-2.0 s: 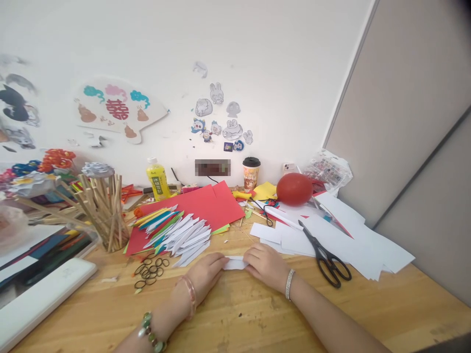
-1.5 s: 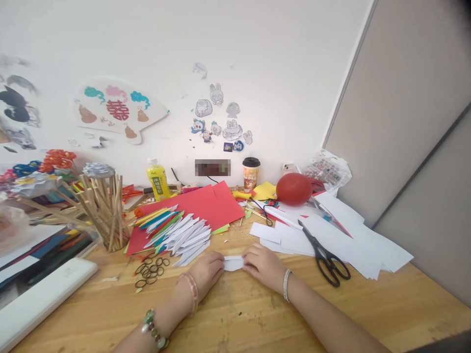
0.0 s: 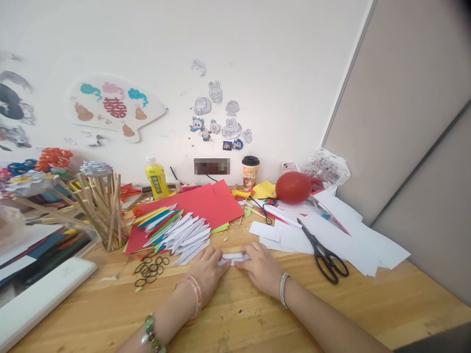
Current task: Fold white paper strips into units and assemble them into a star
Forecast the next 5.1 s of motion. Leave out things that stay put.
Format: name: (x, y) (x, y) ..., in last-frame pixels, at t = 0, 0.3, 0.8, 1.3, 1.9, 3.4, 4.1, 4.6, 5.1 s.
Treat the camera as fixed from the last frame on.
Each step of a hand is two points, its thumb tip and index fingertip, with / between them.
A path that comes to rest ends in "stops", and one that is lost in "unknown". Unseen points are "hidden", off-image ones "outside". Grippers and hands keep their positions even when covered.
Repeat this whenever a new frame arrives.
narrow folded white paper unit: (233, 259) (233, 259) (234, 259) (232, 259) (233, 260) (234, 273) (232, 266) hidden hidden
left hand: (221, 267)/(229, 266) (216, 269)/(222, 271) (220, 267)/(229, 267) (228, 262)/(225, 271) (221, 255)/(218, 260) (231, 273)/(227, 278) (223, 267)/(222, 277) (168, 232)/(166, 230) (217, 261)/(220, 261)
right hand: (240, 265)/(233, 266) (250, 263)/(238, 265) (249, 267)/(245, 265) (241, 260)/(242, 263) (243, 255)/(248, 258) (243, 260)/(243, 262) (240, 265)/(239, 269) (259, 237)/(254, 237) (268, 236)/(264, 241)

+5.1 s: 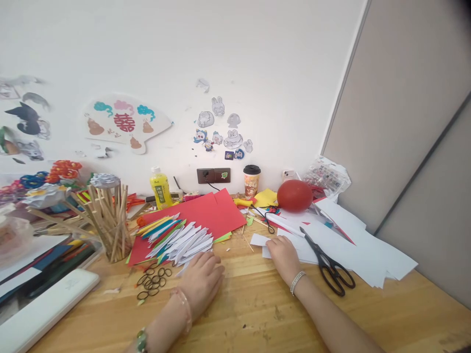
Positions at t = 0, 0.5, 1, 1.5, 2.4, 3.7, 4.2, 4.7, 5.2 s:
white paper strip: (265, 246) (264, 248) (235, 271) (233, 280) (235, 275) (233, 274) (233, 279) stops
left hand: (220, 272)/(223, 272) (220, 274)/(221, 281) (225, 279)/(231, 264) (225, 290)/(220, 300) (239, 307)/(248, 304) (235, 311)/(252, 292) (224, 285)/(223, 280) (227, 283)/(224, 289) (229, 280)/(222, 290)
right hand: (271, 246)/(267, 251) (270, 251)/(270, 256) (246, 271)/(244, 276) (244, 289)/(246, 291) (243, 280)/(246, 280) (244, 272)/(245, 276) (243, 278)/(243, 277) (241, 279)/(241, 281) (241, 276)/(239, 280)

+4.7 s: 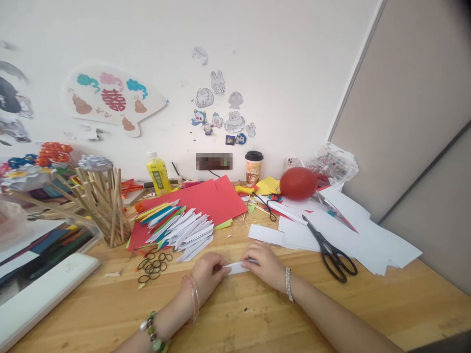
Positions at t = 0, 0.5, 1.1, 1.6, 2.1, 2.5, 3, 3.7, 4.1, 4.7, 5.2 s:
white paper strip: (236, 268) (237, 268) (237, 268) (242, 273) (242, 262) (239, 258) (238, 271) (238, 268) (238, 267) (237, 266) (236, 262)
left hand: (228, 268)/(225, 274) (230, 266)/(223, 274) (235, 272)/(232, 273) (235, 272)/(234, 284) (227, 264)/(220, 274) (225, 261)/(221, 268) (238, 271)/(234, 290) (238, 268)/(229, 289) (238, 266)/(240, 285) (241, 274)/(238, 284) (237, 267)/(229, 282)
right hand: (242, 265)/(242, 266) (242, 262)/(240, 266) (242, 267)/(241, 267) (239, 276)/(241, 278) (259, 256)/(256, 253) (249, 261)/(244, 249) (244, 273)/(234, 263) (244, 270)/(239, 262) (242, 267)/(240, 258) (243, 265)/(242, 261) (246, 259)/(242, 254)

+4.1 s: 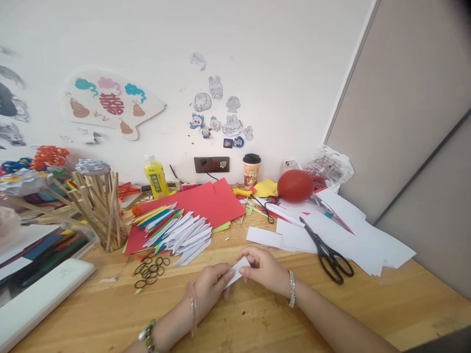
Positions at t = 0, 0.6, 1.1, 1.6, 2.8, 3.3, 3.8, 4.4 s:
white paper strip: (236, 271) (235, 269) (234, 266) (233, 253) (231, 254) (230, 258) (240, 261) (234, 264)
left hand: (236, 269)/(237, 288) (239, 277)/(236, 287) (234, 271)/(227, 286) (226, 259)/(217, 267) (234, 260)/(233, 271) (229, 262)/(235, 261) (231, 274)/(240, 270) (230, 282)/(230, 286)
right hand: (240, 271)/(238, 261) (241, 268)/(240, 264) (243, 262)/(240, 257) (248, 251)/(247, 247) (235, 279)/(228, 275) (240, 270)/(240, 276) (241, 273)/(242, 281) (239, 282)/(240, 284)

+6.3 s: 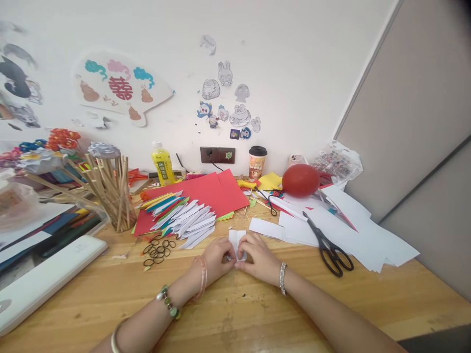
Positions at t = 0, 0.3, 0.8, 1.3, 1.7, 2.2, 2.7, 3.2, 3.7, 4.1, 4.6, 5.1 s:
left hand: (235, 259)/(234, 261) (235, 258)/(233, 261) (236, 258)/(231, 255) (232, 257)/(232, 248) (226, 245)/(233, 245) (232, 255)/(231, 263) (232, 263)/(234, 269) (232, 259)/(232, 264) stops
right hand: (236, 267)/(240, 260) (236, 269)/(240, 258) (240, 260)/(240, 252) (238, 260)/(239, 252) (249, 250)/(244, 248) (250, 250)/(238, 252) (244, 264)/(243, 264) (239, 262)/(241, 259) (240, 261)/(241, 259) (237, 270)/(240, 256) (241, 257)/(242, 248) (239, 259)/(240, 258)

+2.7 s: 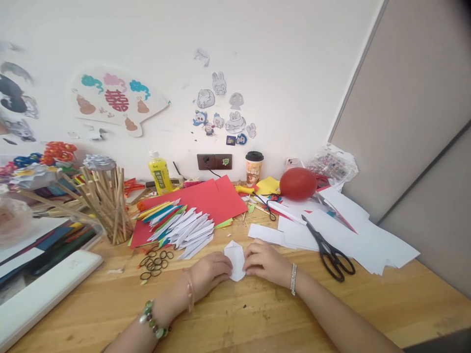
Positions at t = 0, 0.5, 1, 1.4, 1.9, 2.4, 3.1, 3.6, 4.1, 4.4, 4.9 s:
left hand: (231, 273)/(234, 278) (232, 269)/(232, 273) (233, 267)/(231, 271) (232, 269)/(232, 270) (233, 267)/(232, 270) (231, 267)/(232, 271) (234, 267)/(233, 271) (238, 274)/(234, 268) (230, 267)/(230, 264) (222, 258)/(226, 258) (224, 263)/(231, 247)
right hand: (244, 273)/(243, 273) (239, 271)/(241, 268) (240, 270)/(241, 268) (237, 279)/(240, 265) (241, 265)/(242, 256) (239, 268)/(240, 267) (238, 267)/(240, 267) (247, 254)/(245, 255) (238, 268)/(243, 256) (237, 279)/(241, 257) (250, 264)/(247, 261)

